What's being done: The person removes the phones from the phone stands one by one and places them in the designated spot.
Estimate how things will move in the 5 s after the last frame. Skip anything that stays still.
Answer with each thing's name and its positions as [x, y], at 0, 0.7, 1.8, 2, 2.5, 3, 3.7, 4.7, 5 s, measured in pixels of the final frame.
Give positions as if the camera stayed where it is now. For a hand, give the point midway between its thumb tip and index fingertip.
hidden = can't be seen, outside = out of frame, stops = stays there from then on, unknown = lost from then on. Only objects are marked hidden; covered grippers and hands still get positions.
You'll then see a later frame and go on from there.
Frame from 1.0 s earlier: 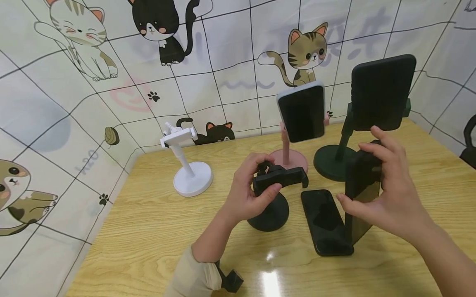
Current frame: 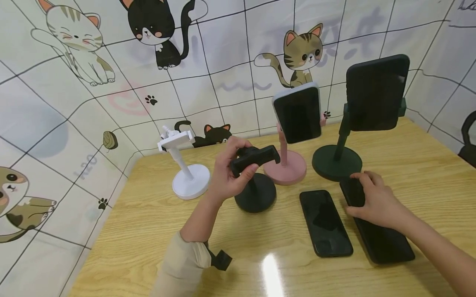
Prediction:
large black phone: [376, 221] [367, 223] [358, 221] [358, 221] [355, 223] stops
black phone stand: [252, 177] [230, 158] [227, 159] stops
left hand: [258, 157] [237, 134] [230, 134] [230, 134] [230, 136] [230, 135] [225, 143] [283, 132] [284, 130]
right hand: [353, 192] [346, 197] [343, 196] [343, 196] [341, 196] [342, 196] [344, 191] [326, 117] [325, 118]

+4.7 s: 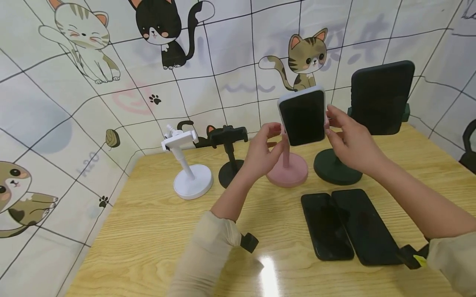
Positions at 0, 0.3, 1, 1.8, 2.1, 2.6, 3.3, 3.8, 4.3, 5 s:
pink phone stand: [286, 153] [286, 153] [285, 161] [267, 195] [265, 200] [264, 200] [261, 208] [262, 206] stops
phone in light blue case: [303, 116] [303, 117] [298, 125] [287, 158] [285, 167] [284, 167] [276, 167] [277, 162] stops
left hand: [287, 134] [289, 132] [285, 140] [270, 179] [268, 188] [264, 181] [276, 175] [279, 177] stops
right hand: [331, 120] [329, 121] [326, 131] [313, 163] [312, 171] [311, 167] [255, 165] [262, 155] [262, 155] [266, 156]

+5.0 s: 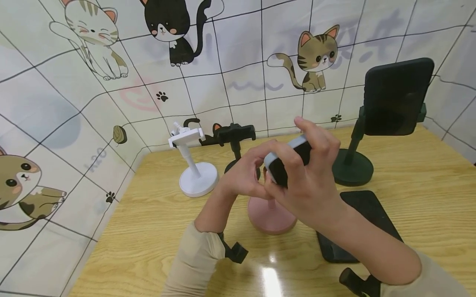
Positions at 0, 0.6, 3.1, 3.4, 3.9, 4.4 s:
pink phone stand: [271, 204] [270, 204] [286, 165] [285, 159] stops
phone in light blue case: [290, 162] [293, 168] hidden [381, 211] [416, 217] [422, 219]
left hand: [288, 176] [290, 176] [301, 141] [301, 135] [299, 128] [297, 124]

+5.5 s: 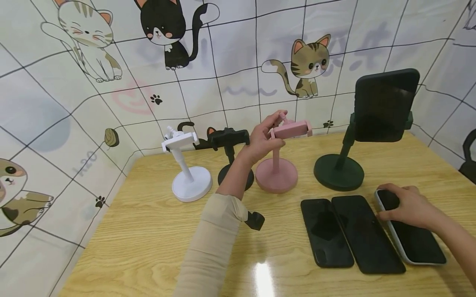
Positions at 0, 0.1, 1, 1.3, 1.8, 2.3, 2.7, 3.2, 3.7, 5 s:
dark green phone stand: [344, 154] [344, 154] [344, 154] [344, 154] [344, 154] [344, 154] [344, 154] [344, 154] [353, 154] [329, 183]
phone in bulky black case: [385, 106] [385, 106] [385, 106] [385, 106] [385, 106] [385, 106] [385, 106] [385, 106] [382, 120] [359, 152]
left hand: [288, 126] [288, 126] [287, 126] [286, 125] [279, 128] [287, 174] [333, 153] [362, 124] [360, 132] [328, 158]
right hand: [382, 202] [382, 202] [382, 205] [382, 205] [382, 204] [383, 202] [400, 148] [406, 114] [408, 129] [380, 165]

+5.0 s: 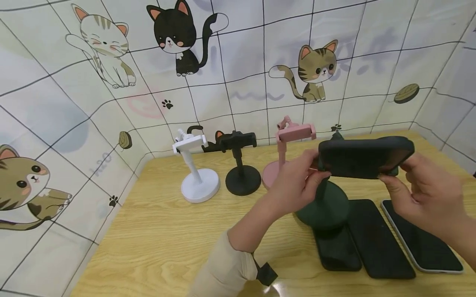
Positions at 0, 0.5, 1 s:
dark green phone stand: [326, 191] [298, 204] [277, 209]
phone in bulky black case: [364, 158] [340, 167] [321, 174]
left hand: [333, 164] [306, 178] [289, 186]

